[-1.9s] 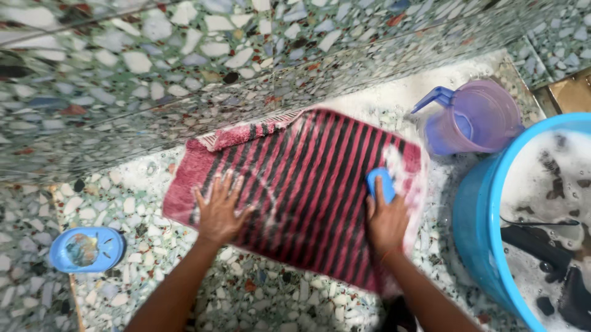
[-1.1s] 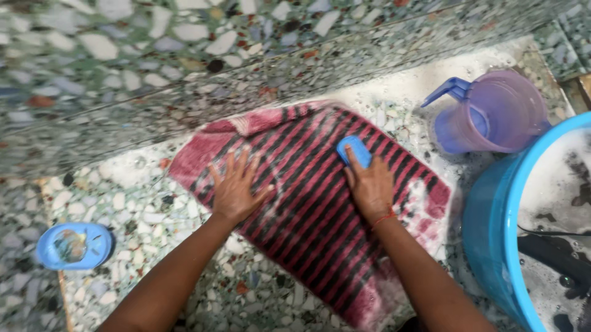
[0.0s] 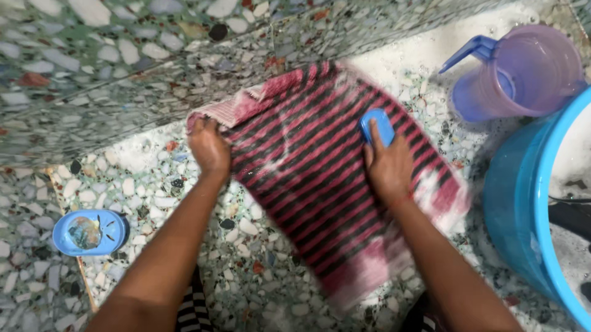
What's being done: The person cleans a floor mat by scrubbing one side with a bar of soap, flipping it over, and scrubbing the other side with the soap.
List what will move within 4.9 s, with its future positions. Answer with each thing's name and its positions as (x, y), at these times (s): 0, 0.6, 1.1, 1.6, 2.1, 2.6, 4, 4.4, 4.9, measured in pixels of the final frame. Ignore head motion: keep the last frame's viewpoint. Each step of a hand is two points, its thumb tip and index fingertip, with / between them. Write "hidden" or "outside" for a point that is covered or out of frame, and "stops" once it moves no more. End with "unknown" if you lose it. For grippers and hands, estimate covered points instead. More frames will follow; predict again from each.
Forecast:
red and black striped mat: (323, 175) (340, 164) (344, 152) (348, 137) (347, 128) (346, 126) (333, 129) (336, 130) (336, 146)
blue scrub brush: (380, 135) (399, 141) (400, 164) (398, 146) (344, 183) (326, 200) (362, 149) (382, 128) (310, 160)
left hand: (216, 137)/(216, 125) (300, 146)/(282, 120) (347, 197)/(335, 163) (338, 177)/(339, 145) (308, 258)/(323, 235) (305, 260)/(320, 235) (305, 263)/(321, 233) (305, 266)/(322, 234) (265, 143)/(270, 125)
right hand: (365, 151)/(371, 124) (384, 149)/(396, 125) (384, 173)/(393, 146) (382, 155)/(400, 132) (333, 193)/(338, 173) (332, 194)/(336, 173) (359, 138)/(381, 114) (352, 134)/(365, 104) (292, 178)/(280, 151)

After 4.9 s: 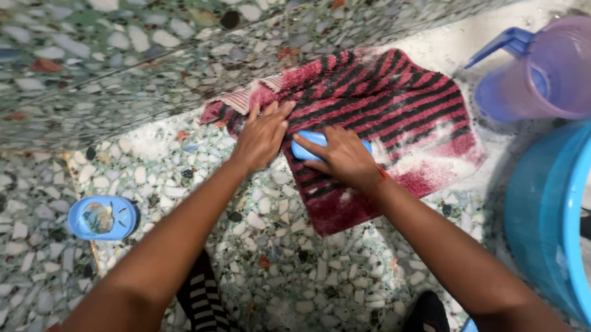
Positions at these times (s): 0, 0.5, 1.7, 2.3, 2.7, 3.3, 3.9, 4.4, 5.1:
red and black striped mat: (356, 134) (355, 122) (356, 130) (358, 123) (338, 136) (331, 140) (325, 142) (324, 141) (319, 140)
blue scrub brush: (328, 148) (314, 164) (389, 153) (427, 128) (385, 163) (398, 160) (449, 157) (463, 142) (354, 174)
left hand: (281, 127)/(287, 108) (284, 133)/(293, 101) (300, 202)/(316, 179) (319, 196)/(323, 173) (282, 200)/(291, 198) (314, 257)/(306, 179) (321, 237)/(306, 180) (319, 241)/(303, 183) (318, 243)/(302, 183)
right hand: (308, 164)/(296, 136) (308, 191)/(295, 163) (371, 161)/(367, 143) (409, 142)/(415, 116) (370, 173)/(375, 150) (380, 174)/(374, 153) (417, 167)/(424, 146) (416, 153)/(424, 133) (358, 173)/(356, 152)

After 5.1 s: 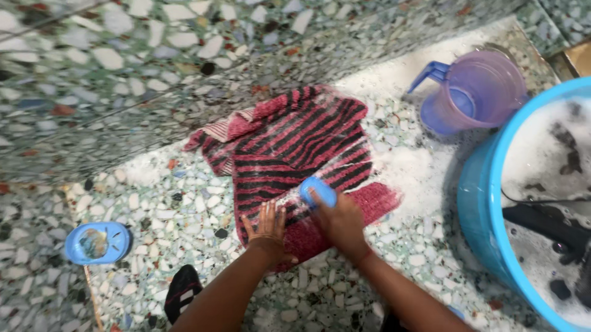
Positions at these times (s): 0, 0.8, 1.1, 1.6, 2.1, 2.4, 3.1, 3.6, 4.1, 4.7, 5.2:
red and black striped mat: (295, 171) (305, 174) (304, 168) (305, 167) (291, 177) (306, 186) (291, 197) (290, 200) (392, 193) (458, 260) (292, 210)
blue scrub brush: (323, 198) (433, 203) (437, 234) (434, 240) stops
left hand: (299, 264)/(283, 210) (301, 262)/(285, 208) (301, 262)/(285, 206) (293, 249)/(290, 214) (356, 254)/(349, 245) (354, 284)/(356, 278) (327, 194)/(332, 215) (361, 175)/(361, 172) unknown
right hand: (329, 197)/(325, 180) (417, 208)/(432, 188) (416, 238)/(436, 224) (410, 249)/(416, 228) (385, 221)/(370, 226) (375, 233)/(397, 225) (340, 282)/(342, 243) (337, 300)/(372, 287) outside unknown

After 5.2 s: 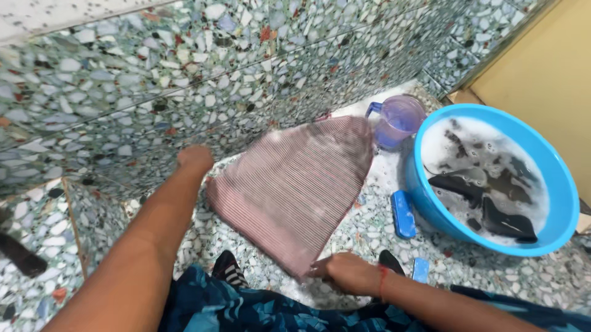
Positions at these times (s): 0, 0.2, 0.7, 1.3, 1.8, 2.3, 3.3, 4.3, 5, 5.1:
red and black striped mat: (295, 189) (285, 193) (285, 193) (284, 180) (293, 176) (293, 176) (293, 176) (306, 184) (306, 176) (306, 176)
large blue basin: (494, 180) (494, 180) (494, 180) (494, 180) (494, 180) (473, 195) (454, 184) stops
purple jug with blue handle: (398, 121) (398, 121) (398, 121) (398, 121) (398, 121) (398, 121) (398, 121) (398, 121) (382, 115) (381, 114)
left hand: (207, 158)/(205, 154) (230, 175)/(229, 170) (310, 207)/(310, 190) (328, 223)/(328, 208) (386, 180)/(371, 174) (410, 177)/(400, 160) (406, 186)/(399, 172) (355, 219)/(355, 217) (332, 195)/(322, 176) (332, 195)/(322, 176)
right hand: (328, 268)/(315, 265) (340, 225)/(335, 218) (327, 164)/(331, 160) (348, 148)/(350, 140) (496, 176)/(521, 167) (538, 221)/(561, 242) (471, 149)/(474, 137) (378, 161)/(384, 158) (355, 141)/(358, 133) (355, 143)/(358, 134)

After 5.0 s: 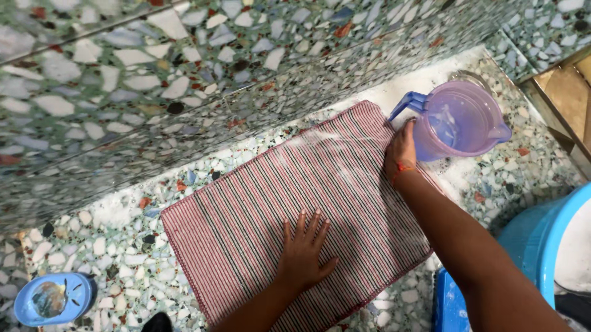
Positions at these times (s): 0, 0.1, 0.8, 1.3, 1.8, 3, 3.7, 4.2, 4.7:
red and black striped mat: (300, 217) (300, 217) (302, 216) (328, 208) (318, 210) (322, 218) stops
light blue soap bar: hidden hidden hidden hidden hidden hidden (416, 291) (270, 238) (296, 239)
purple jug with blue handle: (457, 122) (457, 122) (493, 147) stops
left hand: (338, 260)/(326, 221) (338, 260)/(326, 222) (336, 257)/(325, 219) (351, 250)/(344, 211) (279, 211)/(259, 183) (267, 311)/(244, 243) (194, 325)/(197, 248) outside/(15, 304) (109, 287)/(105, 244)
right hand: (391, 151)/(399, 136) (392, 154)/(399, 137) (404, 140)/(414, 146) (421, 142)/(430, 144) (367, 150)/(391, 137) (404, 294)/(441, 303) (401, 286)/(430, 287) (262, 247)/(295, 223) (380, 176)/(407, 163)

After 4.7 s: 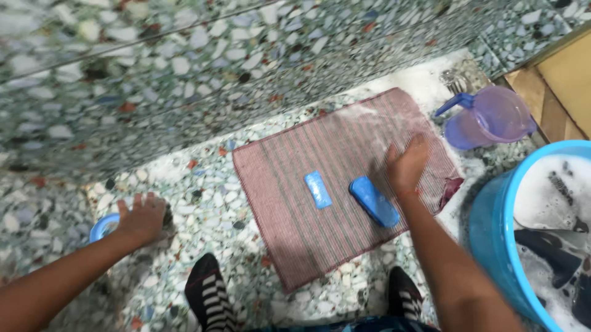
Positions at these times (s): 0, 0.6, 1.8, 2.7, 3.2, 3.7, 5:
light blue soap bar: (318, 190) (318, 190) (326, 186) (295, 152) (264, 160) (257, 211) (407, 180)
left hand: (168, 235)/(164, 201) (398, 134)/(394, 134) (291, 202)/(274, 181) (282, 206)/(262, 190) (278, 209)/(254, 193) (236, 172)/(226, 165) (289, 186)/(274, 167)
right hand: (396, 145)/(419, 133) (526, 109)/(516, 104) (302, 195)/(301, 175) (287, 159)/(293, 143) (263, 169)/(258, 151) (260, 219)/(245, 211) (394, 181)/(405, 172)

